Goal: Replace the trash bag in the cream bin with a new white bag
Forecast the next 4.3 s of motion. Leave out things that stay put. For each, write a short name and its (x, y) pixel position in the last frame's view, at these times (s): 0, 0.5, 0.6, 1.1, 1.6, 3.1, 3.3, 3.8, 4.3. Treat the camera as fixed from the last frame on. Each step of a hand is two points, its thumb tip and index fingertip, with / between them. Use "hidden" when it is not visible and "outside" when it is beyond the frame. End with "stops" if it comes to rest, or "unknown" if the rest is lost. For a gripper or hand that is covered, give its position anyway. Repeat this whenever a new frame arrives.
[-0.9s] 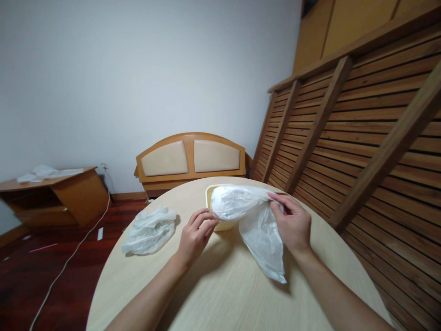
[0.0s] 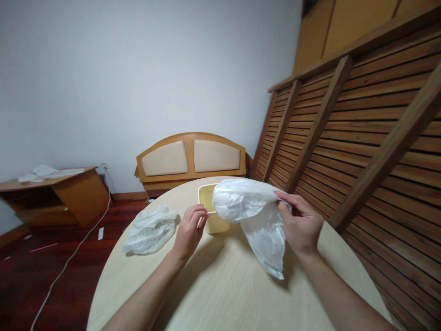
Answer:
white plastic trash bag: (256, 215) (253, 219) (253, 219) (256, 221) (265, 254) (246, 237) (245, 238) (239, 245) (236, 236)
small cream bin: (213, 211) (208, 211) (208, 211) (207, 209) (210, 202) stops
left hand: (205, 215)/(208, 216) (199, 210)/(201, 211) (198, 211)/(202, 210) (199, 211)/(202, 209) (205, 216)/(207, 203) (238, 248)/(233, 222) (238, 255)/(234, 221) (221, 248)/(225, 232) (210, 243)/(211, 235)
right hand: (281, 199)/(274, 194) (272, 204)/(266, 198) (273, 204)/(267, 199) (274, 205)/(269, 200) (255, 217)/(246, 216) (249, 256)/(237, 221) (243, 263)/(232, 218) (251, 247)/(229, 234) (267, 228)/(249, 220)

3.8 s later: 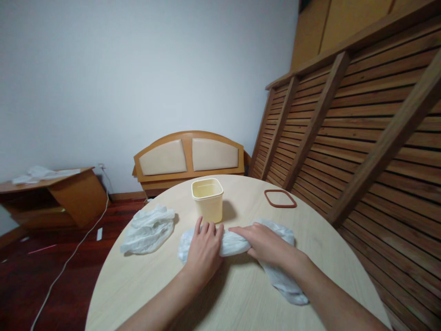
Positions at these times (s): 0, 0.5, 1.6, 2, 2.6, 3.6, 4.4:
white plastic trash bag: (236, 243) (233, 233) (226, 228) (229, 234) (229, 245) (225, 235) (221, 231)
left hand: (219, 246)/(222, 229) (208, 241)/(208, 233) (202, 229)/(205, 232) (214, 243)/(209, 232) (220, 247)/(225, 235) (220, 236)/(213, 240) (211, 235)/(208, 239)
right hand: (248, 244)/(226, 232) (264, 225)/(246, 218) (274, 221)/(264, 222) (268, 240)/(256, 214) (229, 255)/(218, 225) (238, 239)/(238, 239) (255, 230)/(250, 234)

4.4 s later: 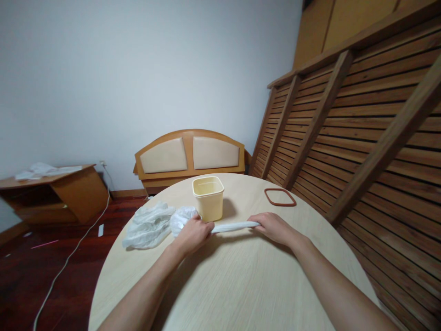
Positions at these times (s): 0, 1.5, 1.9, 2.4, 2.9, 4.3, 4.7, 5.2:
white plastic trash bag: (222, 227) (223, 236) (222, 235) (220, 226) (219, 225) (218, 222) (188, 227) (207, 239)
left hand: (212, 231)/(209, 235) (221, 238)/(216, 239) (221, 234)/(212, 238) (217, 230)/(210, 235) (215, 227)/(208, 233) (214, 224)/(209, 229) (229, 228)/(232, 217) (245, 207)/(242, 210)
right hand: (256, 227)/(251, 231) (222, 240)/(222, 236) (223, 237)/(231, 238) (238, 225)/(244, 233) (242, 222)/(244, 228) (246, 219)/(250, 226) (244, 219)/(248, 227) (251, 209)/(248, 215)

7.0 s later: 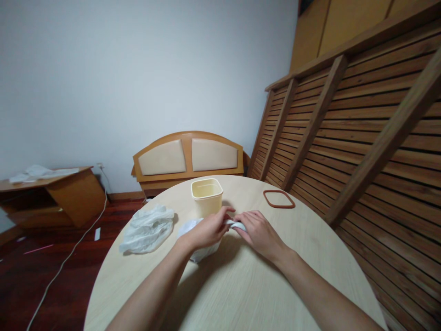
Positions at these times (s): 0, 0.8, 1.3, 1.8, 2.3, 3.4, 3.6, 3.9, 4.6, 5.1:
white plastic trash bag: (207, 248) (211, 248) (212, 247) (213, 247) (213, 248) (217, 246) (218, 246) (218, 247) stops
left hand: (231, 226)/(237, 214) (236, 223)/(232, 227) (235, 217)/(231, 221) (234, 215)/(229, 216) (233, 214)/(230, 223) (231, 221)/(229, 213) (229, 220)/(228, 208) (229, 217)/(231, 212) (225, 217)/(224, 218) (228, 220)/(229, 220)
right hand: (234, 227)/(234, 224) (240, 224)/(234, 224) (233, 227)/(230, 213) (235, 224)/(231, 217) (234, 225)/(229, 215) (234, 223)/(232, 218) (236, 223)/(234, 220) (236, 224)/(232, 222) (235, 226)/(231, 226) (235, 233)/(232, 233)

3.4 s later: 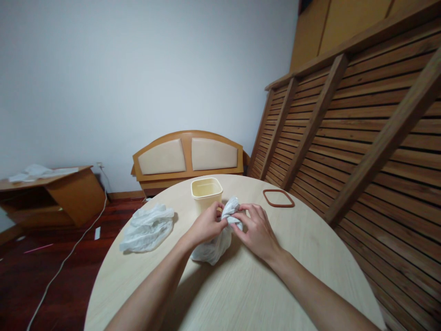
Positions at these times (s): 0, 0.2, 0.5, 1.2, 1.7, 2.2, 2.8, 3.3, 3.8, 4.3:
left hand: (231, 220)/(228, 212) (228, 219)/(227, 207) (228, 216)/(230, 211) (225, 216)/(223, 217) (228, 219)/(229, 219) (231, 228)/(233, 225) (230, 226)/(232, 224) (231, 224)/(232, 226) (232, 224)/(233, 219) (234, 221)/(236, 212)
right hand: (234, 222)/(231, 217) (236, 222)/(233, 219) (236, 223)/(231, 221) (235, 225)/(230, 225) (235, 231)/(231, 232) (235, 225)/(234, 226) (236, 225)/(231, 221) (237, 221)/(234, 224) (237, 223)/(232, 219) (236, 216)/(234, 218)

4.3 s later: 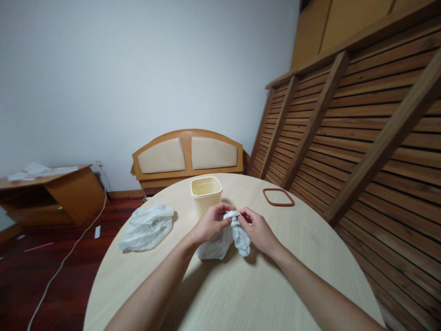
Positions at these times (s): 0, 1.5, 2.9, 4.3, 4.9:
left hand: (234, 220)/(235, 211) (231, 222)/(239, 217) (230, 224)/(233, 226) (231, 216)/(230, 220) (234, 220)/(238, 218)
right hand: (236, 215)/(234, 217) (238, 220)/(233, 214) (237, 233)/(236, 229) (239, 229)/(239, 229) (237, 225)/(241, 221)

